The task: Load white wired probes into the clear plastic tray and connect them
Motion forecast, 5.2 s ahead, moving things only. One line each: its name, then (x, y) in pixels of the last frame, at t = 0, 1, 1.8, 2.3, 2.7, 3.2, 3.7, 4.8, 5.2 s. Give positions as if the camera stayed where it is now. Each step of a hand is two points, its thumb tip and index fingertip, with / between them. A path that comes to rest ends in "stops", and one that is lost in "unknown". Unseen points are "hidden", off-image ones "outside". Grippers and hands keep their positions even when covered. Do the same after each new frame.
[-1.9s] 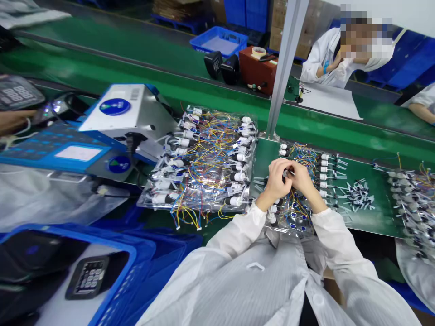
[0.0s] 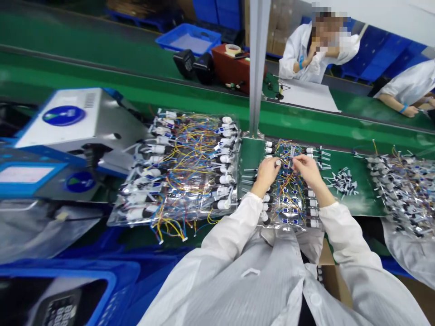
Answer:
black connector with white tubes: (292, 158) (286, 159) (283, 160) (283, 160) hidden hidden hidden hidden hidden
black connector with white tubes: hidden hidden hidden hidden hidden hidden (361, 187) (284, 152) (281, 154)
white wired probe: hidden hidden hidden hidden hidden (268, 158) hidden (277, 154) (275, 154)
left hand: (279, 165)/(281, 159) (279, 163)/(278, 161) (277, 164)/(278, 162) (277, 164)/(278, 162) (289, 167)/(290, 159) (279, 167)/(273, 159) (279, 163)/(274, 154) (278, 157)/(278, 153) (277, 157)/(277, 154)
right hand: (292, 160)/(292, 161) (279, 159)/(283, 158) (278, 161)/(279, 162) (279, 161)/(278, 161) unknown

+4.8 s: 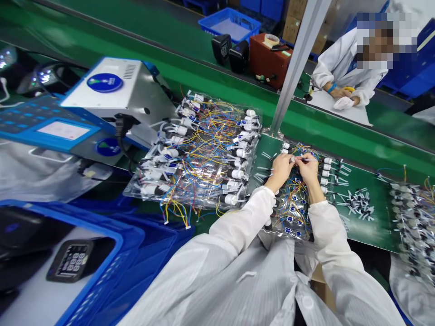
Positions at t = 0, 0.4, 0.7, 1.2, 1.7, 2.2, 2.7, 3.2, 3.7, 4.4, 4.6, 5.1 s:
black connector with white tubes: (302, 159) (298, 160) (301, 160) (300, 158) (283, 159) (265, 160) (265, 160) (265, 160) hidden hidden hidden hidden
black connector with white tubes: hidden hidden hidden hidden hidden hidden hidden (370, 222) (350, 192) (302, 146) (303, 145) (302, 150)
left hand: (294, 162)/(295, 158) (292, 163)/(293, 159) (294, 162)/(294, 160) (293, 162)/(293, 160) (300, 165)/(303, 156) (294, 164)/(287, 151) (291, 162)/(283, 152) (293, 163)/(290, 153) (292, 159)/(295, 149) (292, 152)/(294, 147) stops
right hand: (296, 158)/(299, 160) (295, 160)/(295, 160) (297, 159)/(298, 158) (295, 158)/(295, 158) (288, 156)/(284, 150) (380, 216)/(378, 215) (350, 212)/(349, 211) (375, 220)/(371, 220) (366, 189)/(358, 192) (296, 148)/(303, 137) (297, 145)/(300, 144) (296, 149)/(299, 150)

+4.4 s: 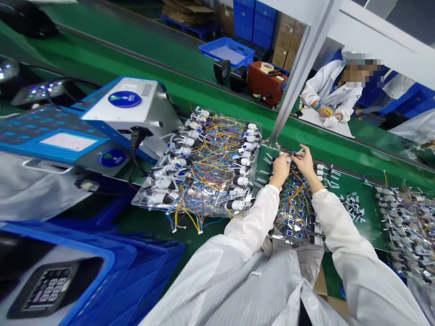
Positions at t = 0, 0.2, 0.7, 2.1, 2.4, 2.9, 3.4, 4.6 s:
black connector with white tubes: (297, 155) (298, 155) (297, 159) (294, 158) (293, 157) (279, 153) hidden hidden
left hand: (288, 161)/(290, 156) (289, 162)/(290, 156) (290, 162)/(291, 158) (289, 162)/(291, 160) (289, 161)/(291, 160) (281, 158)/(279, 149) (293, 158)/(291, 153) (289, 162)/(283, 156)
right hand: (292, 157)/(298, 148) (293, 154)/(294, 154) (292, 158)/(294, 159) (292, 160)/(290, 159) (292, 159)/(290, 158) (283, 157)/(281, 150) (340, 165)/(342, 155) (349, 188)/(352, 187)

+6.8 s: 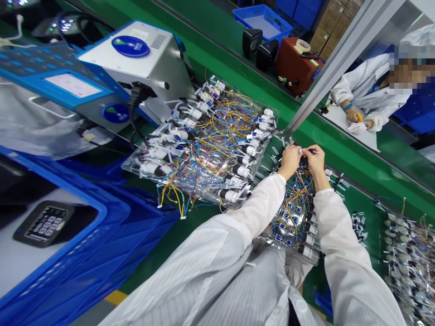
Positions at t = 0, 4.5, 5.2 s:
white wired probe: hidden (257, 248) (247, 258)
black connector with white tubes: (308, 150) (288, 154) (288, 154)
white wired probe: (300, 150) (297, 163) (297, 163)
left hand: (301, 153)/(302, 150) (259, 238)/(257, 236) (240, 245)/(236, 242)

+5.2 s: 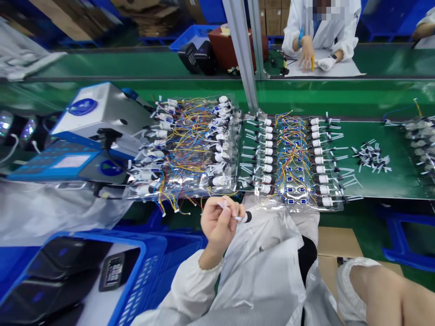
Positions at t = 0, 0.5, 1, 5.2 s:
white wired probe: (243, 216) (251, 210) (241, 208) (218, 204)
left hand: (228, 207)/(227, 208) (247, 200)/(245, 201) (213, 204)/(215, 205) (167, 193)/(176, 196)

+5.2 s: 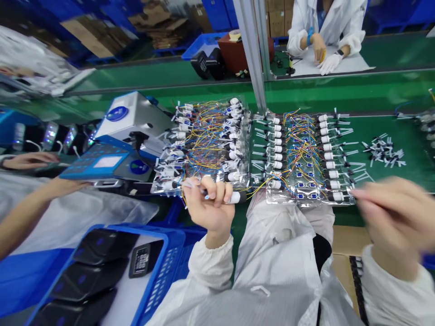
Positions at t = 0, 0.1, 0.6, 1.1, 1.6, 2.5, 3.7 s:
white wired probe: (235, 197) (241, 197) (270, 184) (271, 176) (275, 175) (297, 199) (275, 196)
left hand: (196, 183)/(201, 187) (209, 181)/(212, 184) (276, 182)/(274, 179) (266, 162)/(262, 148) (234, 125)/(228, 117) (295, 213)/(292, 202) (261, 199)/(257, 193)

